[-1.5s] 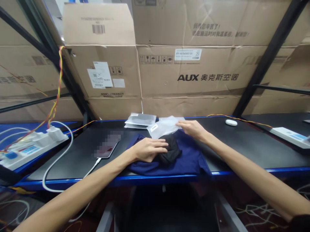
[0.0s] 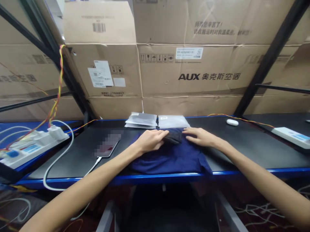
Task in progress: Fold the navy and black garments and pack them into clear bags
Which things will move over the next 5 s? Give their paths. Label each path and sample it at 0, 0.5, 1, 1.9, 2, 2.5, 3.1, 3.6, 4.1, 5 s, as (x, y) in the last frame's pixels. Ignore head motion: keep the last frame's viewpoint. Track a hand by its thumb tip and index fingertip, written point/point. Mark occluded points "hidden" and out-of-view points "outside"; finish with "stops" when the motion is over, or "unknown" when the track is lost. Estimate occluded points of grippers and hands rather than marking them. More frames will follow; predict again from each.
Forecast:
black garment: (171, 137) (172, 141) (174, 139) (186, 144) (187, 144) (175, 141) (175, 141) (167, 141) (164, 142) (163, 147)
left hand: (162, 141)/(168, 135) (159, 147)/(174, 137) (167, 142)/(173, 138) (188, 142)/(186, 139) (185, 140)/(185, 136) (158, 142)/(159, 141) (173, 145)/(166, 139) (145, 133)/(142, 137) (135, 135)/(136, 133) (141, 165)/(143, 161)
right hand: (187, 137)/(181, 132) (192, 145)/(185, 137) (193, 146)/(185, 139) (194, 142)/(187, 136) (194, 143)/(187, 136) (194, 144)/(188, 136) (194, 144)/(188, 136) (194, 144)/(188, 136) (194, 144)/(188, 136) (202, 159)/(199, 161)

